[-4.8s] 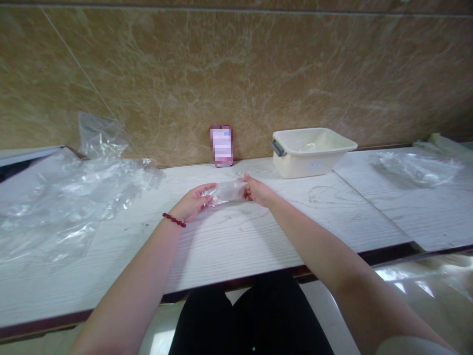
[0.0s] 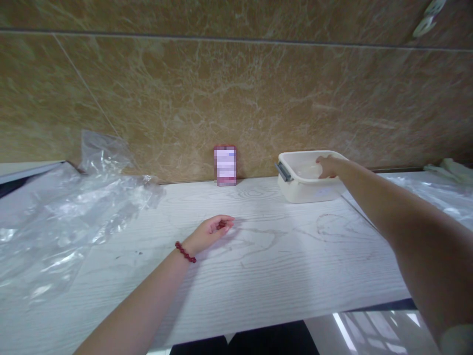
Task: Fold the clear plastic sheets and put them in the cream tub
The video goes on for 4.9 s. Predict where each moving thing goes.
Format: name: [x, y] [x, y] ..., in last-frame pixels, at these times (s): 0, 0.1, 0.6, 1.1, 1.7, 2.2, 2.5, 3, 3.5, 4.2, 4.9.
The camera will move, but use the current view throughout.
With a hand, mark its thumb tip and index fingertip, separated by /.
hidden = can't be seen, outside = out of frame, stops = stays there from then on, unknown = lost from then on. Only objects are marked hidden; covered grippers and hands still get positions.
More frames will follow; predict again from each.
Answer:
clear plastic sheet: hidden [310, 170] [309, 173] [311, 173] [321, 172] hidden hidden hidden hidden hidden hidden
left hand: [230, 229]/[234, 220] [230, 228]/[234, 220] [229, 228]/[234, 220] [230, 229]/[234, 221] [230, 229]/[234, 221] [230, 230]/[234, 221] [229, 227]/[234, 222] [175, 209]/[177, 199] [96, 228]/[65, 225] [99, 219]/[86, 218] [185, 206]/[186, 207]

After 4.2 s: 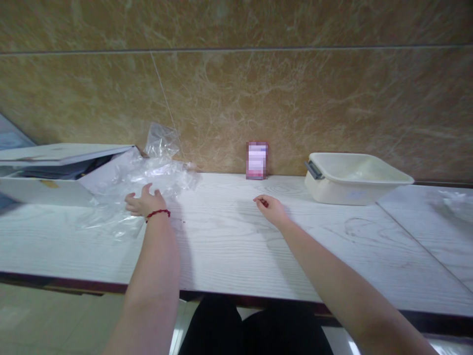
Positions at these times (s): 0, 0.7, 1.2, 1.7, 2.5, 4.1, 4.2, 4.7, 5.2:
clear plastic sheet: hidden [202, 181] [232, 191] [239, 194] [243, 194] [254, 190] [254, 189] [264, 196] [270, 168]
left hand: [158, 190]/[150, 188] [222, 189]/[222, 191] [254, 210]/[254, 209] [235, 199]/[232, 200] [236, 198]/[233, 193] [181, 177]/[174, 166] [196, 177]/[182, 166] [256, 180]/[259, 177] [251, 141]/[255, 140]
right hand: [259, 202]/[254, 202] [257, 202]/[253, 202] [252, 212]/[246, 207] [257, 197]/[257, 199] [264, 192]/[267, 196] [295, 179]/[292, 182] [288, 181]/[286, 184] [273, 170]/[277, 174] [291, 135]/[292, 141]

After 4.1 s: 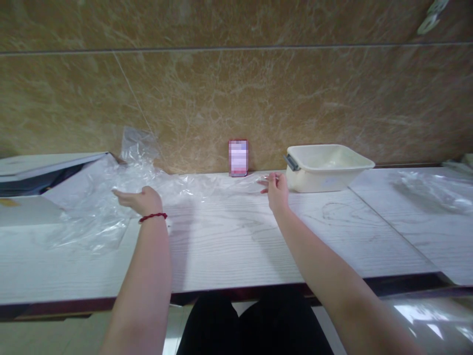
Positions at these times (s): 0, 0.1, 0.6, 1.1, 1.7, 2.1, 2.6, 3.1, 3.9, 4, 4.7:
clear plastic sheet: [235, 186] [235, 186] [243, 191] [248, 164] [246, 189] [249, 204] [252, 209] [251, 204] [242, 209] stops
left hand: [160, 181]/[151, 170] [175, 179]/[159, 169] [235, 177]/[238, 174] [227, 139]/[231, 138] [230, 212]/[233, 211] [237, 229]/[242, 229] [248, 219]/[250, 214] [265, 233]/[264, 214] [213, 206]/[206, 203] [215, 208]/[208, 206] [221, 204]/[216, 198]
right hand: [272, 173]/[271, 176] [265, 175]/[265, 178] [248, 166]/[253, 169] [262, 131]/[265, 136] [260, 211]/[257, 211] [267, 224]/[265, 225] [267, 203]/[262, 203] [257, 185]/[257, 180] [237, 205]/[234, 204] [231, 216]/[228, 206] [229, 217]/[232, 201]

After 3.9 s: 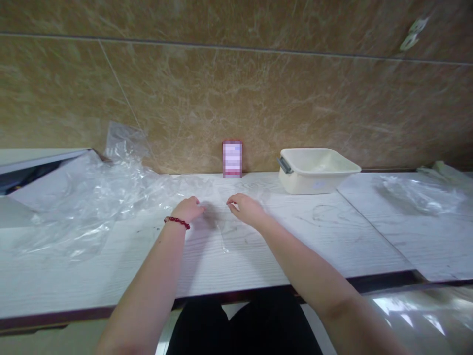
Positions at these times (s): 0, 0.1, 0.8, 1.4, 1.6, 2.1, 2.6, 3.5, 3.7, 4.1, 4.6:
left hand: [205, 207]/[198, 204] [207, 209]/[200, 208] [213, 206]/[209, 199] [218, 206]/[211, 195] [219, 213]/[213, 196] [221, 215]/[218, 192] [224, 215]/[224, 195] [224, 213]/[224, 208] [226, 215]/[227, 208] [229, 221]/[228, 209] [227, 214]/[228, 210]
right hand: [230, 207]/[227, 205] [224, 218]/[221, 208] [222, 219]/[225, 203] [224, 223]/[218, 224] [232, 212]/[224, 208] [231, 212]/[225, 199] [230, 213]/[225, 196] [241, 211]/[237, 215] stops

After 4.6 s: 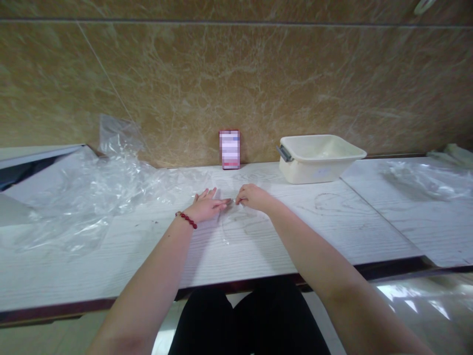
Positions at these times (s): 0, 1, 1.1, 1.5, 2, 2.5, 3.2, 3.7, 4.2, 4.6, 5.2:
clear plastic sheet: [237, 208] [239, 207] [239, 207] [239, 207] [243, 207] [243, 205] [254, 201] [255, 195] [255, 199] stops
left hand: [226, 206]/[227, 201] [226, 219]/[225, 201] [225, 220]/[224, 201] [221, 230]/[224, 200] [224, 214]/[220, 191] [230, 204]/[228, 189] [251, 204]/[252, 196] [250, 186]/[251, 180] [252, 179]/[256, 178] [250, 188]/[249, 191] [246, 192]/[249, 191]
right hand: [242, 201]/[236, 204] [242, 205]/[240, 199] [244, 204]/[241, 198] [246, 202]/[244, 197] [274, 177]/[274, 178] [269, 183]/[268, 184] [265, 192]/[267, 176] [265, 192]/[259, 185] [262, 193]/[256, 188] [260, 194]/[259, 186] [265, 194]/[259, 191]

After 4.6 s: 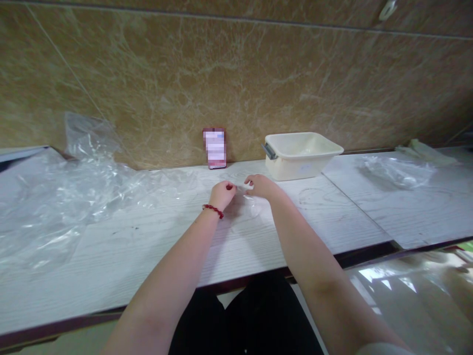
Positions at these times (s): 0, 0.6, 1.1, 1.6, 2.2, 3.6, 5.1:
clear plastic sheet: [241, 199] [241, 201] [240, 201] [239, 202] [241, 203] [237, 207] [225, 201]
left hand: [235, 187]/[235, 190] [232, 191]/[235, 190] [230, 191]/[232, 188] [226, 191]/[225, 191] [242, 202]/[240, 195] [214, 236]/[217, 237] [209, 196]/[209, 200]
right hand: [246, 193]/[245, 184] [251, 192]/[246, 189] [251, 196]/[245, 190] [251, 197]/[245, 190] [253, 197]/[246, 189] [260, 214]/[256, 204] [239, 189]/[241, 190]

